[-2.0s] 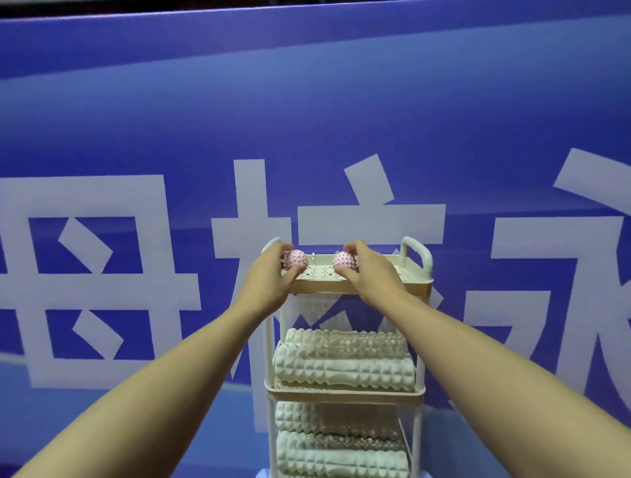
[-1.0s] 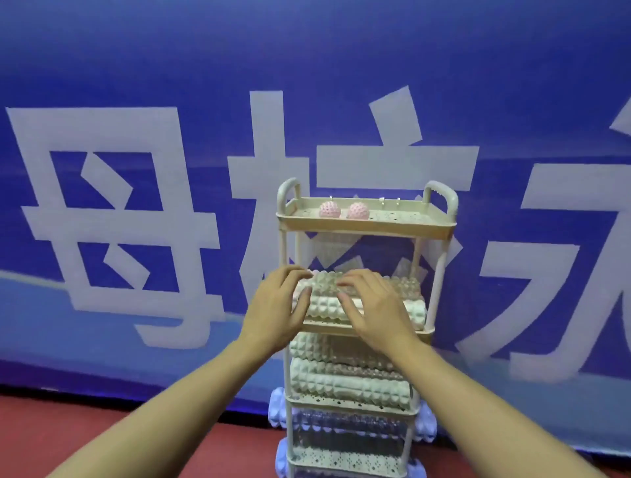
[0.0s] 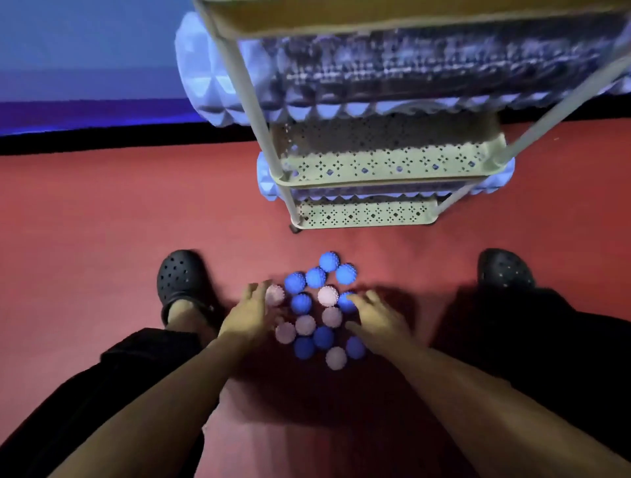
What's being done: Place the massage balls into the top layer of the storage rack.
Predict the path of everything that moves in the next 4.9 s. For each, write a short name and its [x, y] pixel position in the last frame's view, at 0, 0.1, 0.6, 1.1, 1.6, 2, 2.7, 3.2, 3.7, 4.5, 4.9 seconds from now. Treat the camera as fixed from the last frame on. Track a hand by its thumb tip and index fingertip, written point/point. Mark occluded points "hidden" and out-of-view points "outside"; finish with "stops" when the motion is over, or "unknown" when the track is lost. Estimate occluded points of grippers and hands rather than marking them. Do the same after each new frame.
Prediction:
pink spiky massage ball: [275, 295] [275, 295] [276, 299] [276, 65] hidden hidden hidden hidden hidden hidden hidden
blue spiky massage ball: [329, 261] [329, 261] [329, 261] [329, 261] [329, 261] [329, 261] [329, 261] [329, 261] [329, 261] [329, 263] [346, 253]
blue spiky massage ball: [315, 278] [315, 278] [315, 278] [315, 278] [315, 278] [315, 278] [315, 278] [315, 278] [315, 278] [317, 277] [315, 259]
right hand: [347, 323]/[349, 294] [344, 318]/[345, 288] [352, 308]/[358, 287] unknown

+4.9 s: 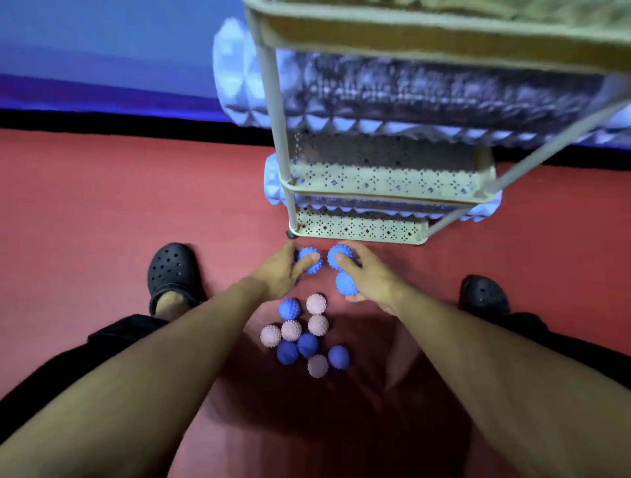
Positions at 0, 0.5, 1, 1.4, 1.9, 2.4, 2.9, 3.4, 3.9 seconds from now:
blue spiky massage ball: [341, 257] outside hidden hidden hidden hidden hidden hidden hidden
blue spiky massage ball: [347, 283] outside hidden hidden hidden hidden hidden hidden hidden
blue spiky massage ball: [310, 260] outside hidden hidden hidden hidden hidden hidden hidden

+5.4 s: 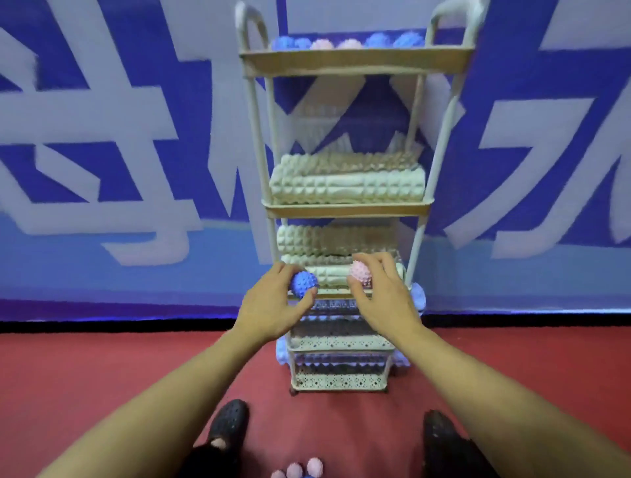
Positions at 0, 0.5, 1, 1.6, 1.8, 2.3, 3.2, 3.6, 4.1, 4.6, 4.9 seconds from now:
blue spiky massage ball: [304, 284] [312, 16] [331, 33] stops
pink spiky massage ball: [361, 273] [401, 35] [364, 28] [359, 36] stops
pink spiky massage ball: [278, 475] hidden hidden hidden hidden hidden hidden hidden [284, 432] [313, 285] [317, 133]
blue spiky massage ball: outside outside outside outside outside outside outside outside [343, 444] [362, 293] [394, 141]
left hand: [315, 289]/[305, 275] [331, 29]/[312, 1] [336, 23]/[320, 23] [330, 22]/[335, 29] [334, 24]/[335, 19] [319, 232]/[316, 218] [290, 460]/[292, 443] outside/[279, 456] [288, 442]/[288, 436] [324, 291]/[319, 278] [330, 149]/[315, 119]
right hand: [351, 278]/[354, 257] [389, 41]/[402, 10] [363, 13]/[372, 15] [361, 27]/[363, 43] [362, 27]/[367, 38] [352, 228]/[350, 212] [325, 476]/[327, 456] outside/[327, 474] [337, 451]/[338, 434] [357, 295]/[352, 280] [386, 151]/[380, 133]

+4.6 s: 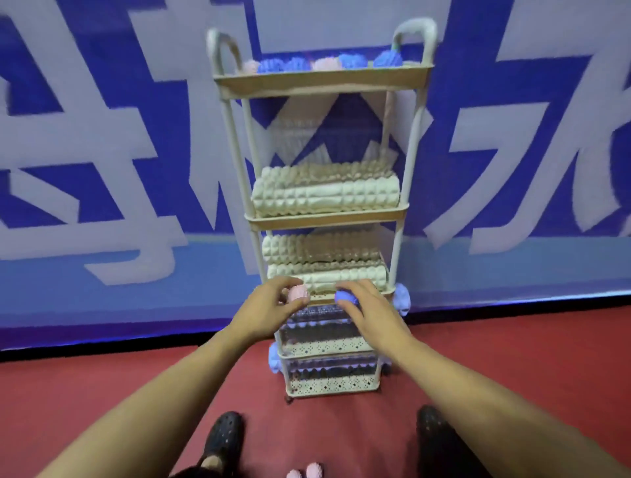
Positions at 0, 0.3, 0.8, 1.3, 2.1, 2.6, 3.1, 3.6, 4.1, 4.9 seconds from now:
pink spiky massage ball: [298, 295] [289, 169] [255, 39] [273, 65] [267, 67] stops
blue spiky massage ball: [346, 299] [360, 161] [374, 46] [358, 62] stops
pink spiky massage ball: [294, 475] [294, 475] [294, 475] [294, 475] [294, 475] [294, 475] [294, 475] [295, 471] [288, 447] [291, 252]
blue spiky massage ball: [307, 476] [307, 476] [307, 476] [307, 476] [307, 476] [307, 476] [307, 476] outside [309, 456] [339, 258]
left hand: [309, 299]/[304, 286] [304, 167]/[289, 139] [268, 21]/[248, 1] [276, 44]/[267, 36] [301, 161]/[300, 140] [298, 408]/[295, 390] [286, 469]/[288, 453] outside/[295, 460] [293, 453]/[286, 441] [303, 260]/[289, 245]
right hand: [341, 300]/[335, 286] [356, 167]/[350, 149] [369, 40]/[378, 20] [356, 58]/[364, 47] [351, 154]/[349, 130] [335, 414]/[337, 397] [314, 472]/[311, 449] outside/[305, 468] [302, 462]/[305, 453] [332, 263]/[334, 243]

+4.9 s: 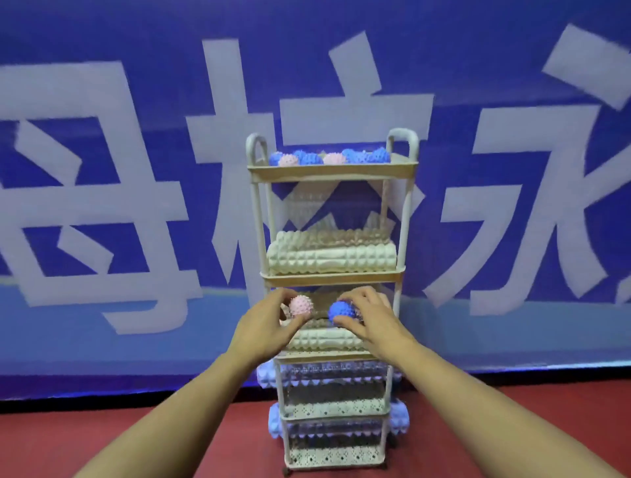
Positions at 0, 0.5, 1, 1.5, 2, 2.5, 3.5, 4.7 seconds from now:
pink spiky massage ball: [301, 306] [294, 144] [300, 144] [292, 152] hidden hidden [290, 154] [290, 154]
blue spiky massage ball: [342, 313] [355, 151] [338, 143] [328, 147] [321, 150] [321, 155] stops
pink spiky massage ball: hidden [372, 150] [355, 141] [346, 145] [337, 149] [335, 151] [343, 154] [343, 154]
left hand: [311, 314]/[299, 300] [307, 145]/[291, 138] [312, 142]/[294, 141] [303, 153]/[302, 142] [324, 169]/[307, 165] [331, 186]/[316, 145] [317, 177]/[307, 146] outside
right hand: [336, 318]/[338, 300] [349, 152]/[355, 141] [333, 136]/[341, 139] [319, 144]/[324, 134] [317, 145]/[320, 137] [332, 138]/[327, 137] [344, 153]/[340, 144] outside

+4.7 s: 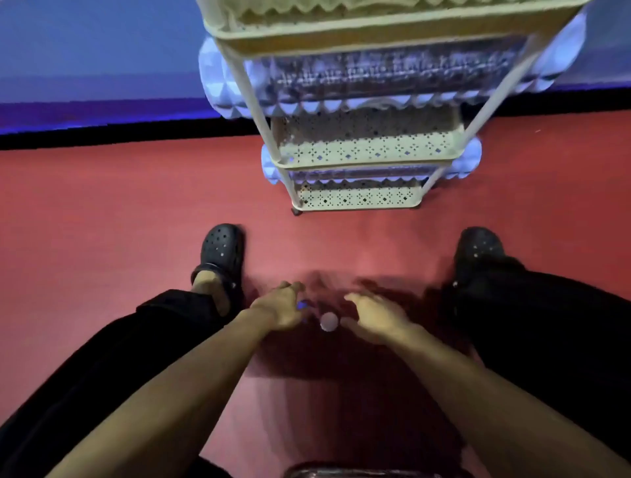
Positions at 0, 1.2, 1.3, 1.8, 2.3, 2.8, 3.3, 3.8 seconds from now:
blue spiky massage ball: [301, 306] [305, 213] [306, 178] hidden hidden hidden hidden hidden
pink spiky massage ball: [328, 321] [372, 219] [401, 180] hidden hidden hidden hidden hidden
left hand: [311, 310]/[302, 288] [319, 229]/[300, 195] [327, 201]/[299, 148] unknown
right hand: [336, 320]/[344, 300] [363, 232]/[373, 198] [387, 200]/[402, 145] unknown

